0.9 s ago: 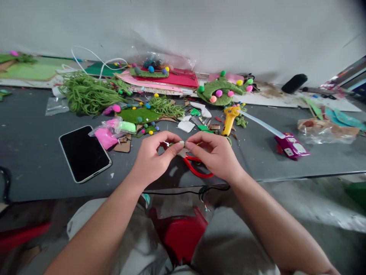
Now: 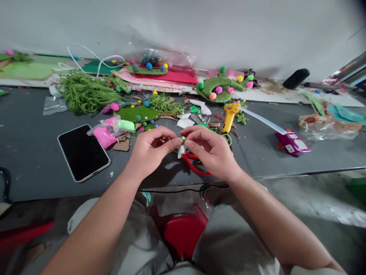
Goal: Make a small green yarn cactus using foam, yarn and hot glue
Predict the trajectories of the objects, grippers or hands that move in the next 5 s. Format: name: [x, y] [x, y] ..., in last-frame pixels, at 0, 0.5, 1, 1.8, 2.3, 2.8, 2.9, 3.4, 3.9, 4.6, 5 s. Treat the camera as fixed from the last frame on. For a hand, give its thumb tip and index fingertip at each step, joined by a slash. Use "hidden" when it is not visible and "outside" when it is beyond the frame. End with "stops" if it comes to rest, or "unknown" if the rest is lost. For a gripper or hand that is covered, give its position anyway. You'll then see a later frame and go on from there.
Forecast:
white foam star with green yarn: [182, 147] [181, 145] [181, 147] [177, 134] [172, 132] [175, 132] [176, 133] [177, 135] stops
yellow hot glue gun: [230, 113] [230, 113] [230, 113] [239, 110] [245, 108] [217, 131] [217, 131] [211, 132] [210, 132] [234, 115] [235, 113]
left hand: [185, 141]/[177, 143] [184, 152]/[182, 145] [182, 147]/[182, 145] [173, 133]/[172, 131] [169, 128]/[169, 129] [171, 130]/[170, 129] [172, 131]/[172, 130] [173, 132]/[173, 130] [174, 133]/[174, 131] [174, 134]/[174, 131] [176, 138]/[176, 135]

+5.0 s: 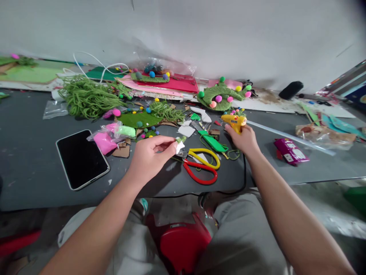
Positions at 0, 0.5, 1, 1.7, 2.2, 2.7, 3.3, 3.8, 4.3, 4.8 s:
white foam star with green yarn: [180, 144] [181, 146] [180, 144] [185, 144] [186, 144] [186, 144] [187, 145] [188, 145] [176, 142] [185, 145]
left hand: [178, 146]/[177, 143] [179, 147]/[178, 144] [177, 145]/[177, 141] [176, 152]/[179, 149] [178, 152]/[182, 151] [178, 153]/[181, 151] [178, 153]/[182, 151] [180, 154]/[184, 151] [170, 147]/[170, 140] [179, 150]/[181, 145]
right hand: [226, 126]/[230, 130] [228, 124]/[233, 130] [236, 135]/[250, 143] [184, 150]/[183, 172] [184, 149]/[185, 172] [185, 149]/[184, 173] [186, 151]/[186, 174] [187, 149]/[186, 173] [232, 142]/[252, 152] [234, 141]/[243, 147]

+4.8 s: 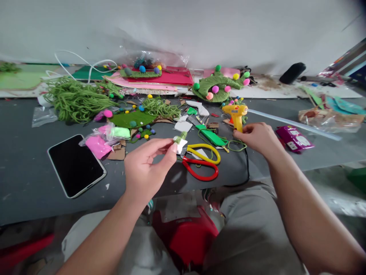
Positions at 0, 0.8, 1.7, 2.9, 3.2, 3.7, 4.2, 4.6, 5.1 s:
white foam star with green yarn: [180, 143] [181, 147] [185, 148] [179, 149] [175, 148] [175, 144] stops
yellow hot glue gun: [236, 113] [236, 113] [236, 113] [236, 112] [255, 114] [234, 145] [230, 146] stops
left hand: [174, 148]/[176, 143] [174, 146]/[172, 143] [176, 148]/[174, 142] [170, 149]/[173, 147] [167, 146]/[167, 143] [169, 143]/[165, 140] [172, 144]/[169, 140] stops
right hand: [234, 133]/[243, 139] [199, 146]/[195, 137] [193, 148]/[198, 139] [230, 120]/[239, 125] [239, 122]/[236, 121] [211, 155]/[217, 161] [206, 155]/[210, 156] stops

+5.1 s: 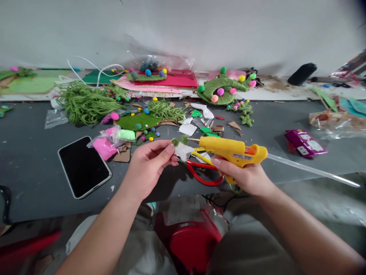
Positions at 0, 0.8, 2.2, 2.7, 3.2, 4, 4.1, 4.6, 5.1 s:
white foam star with green yarn: [182, 148] [183, 148] [185, 152] [184, 151] [186, 152] [193, 159] stops
yellow hot glue gun: [234, 152] [236, 151] [238, 147] [253, 123] [248, 114] [246, 118] stops
left hand: [177, 149]/[174, 145] [178, 148]/[174, 144] [178, 150]/[176, 146] [177, 150]/[175, 147] [179, 152]/[178, 148] [190, 158]/[186, 154] stops
right hand: [212, 161]/[217, 163] [212, 160]/[216, 162] [216, 155]/[215, 159] [240, 126]/[245, 127] [235, 119]/[247, 125] [201, 174]/[205, 147] [200, 173]/[204, 149] [200, 174]/[204, 154] [200, 173]/[204, 156]

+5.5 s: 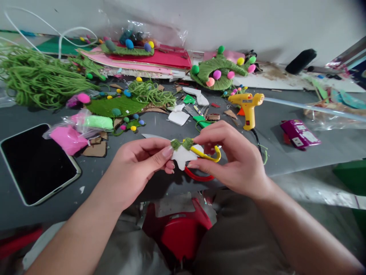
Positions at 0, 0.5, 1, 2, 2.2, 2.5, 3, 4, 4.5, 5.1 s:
white foam star with green yarn: [182, 154] [182, 153] [182, 153] [187, 162] [189, 163] [189, 165] [189, 167] [182, 147] [182, 149] [182, 152]
left hand: [178, 151]/[176, 148] [177, 152]/[175, 147] [178, 150]/[175, 146] [181, 159]/[181, 155] [182, 161]/[183, 158] [181, 160]/[184, 157] [183, 162]/[185, 160] [175, 147]/[173, 142] [175, 148]/[175, 147] [174, 149]/[177, 151]
right hand: [191, 171]/[196, 147] [191, 170]/[198, 147] [190, 171]/[195, 147] [207, 153]/[204, 151] [203, 158]/[199, 156] [202, 159]/[198, 156] [203, 161]/[199, 159] [189, 151]/[192, 159] [189, 156]/[194, 164] [190, 167]/[195, 167]

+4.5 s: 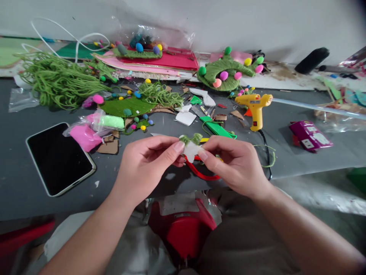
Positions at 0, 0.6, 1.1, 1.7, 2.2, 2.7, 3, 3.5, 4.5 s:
white foam star with green yarn: [191, 147] [192, 150] [193, 150] [193, 152] [192, 152] [195, 162] [199, 165] stops
left hand: [185, 146]/[184, 145] [184, 148]/[186, 150] [184, 148]/[187, 148] [182, 150]/[186, 150] [182, 150]/[187, 150] [188, 158]/[190, 161] [192, 160]/[194, 164] [191, 162]/[195, 166] [191, 161]/[195, 161]
right hand: [198, 154]/[203, 163] [200, 164]/[204, 165] [201, 161]/[200, 138] [202, 164]/[202, 132] [201, 159]/[197, 139] [221, 149]/[217, 146] [213, 159]/[209, 155] [212, 162]/[208, 156] [208, 157]/[205, 154]

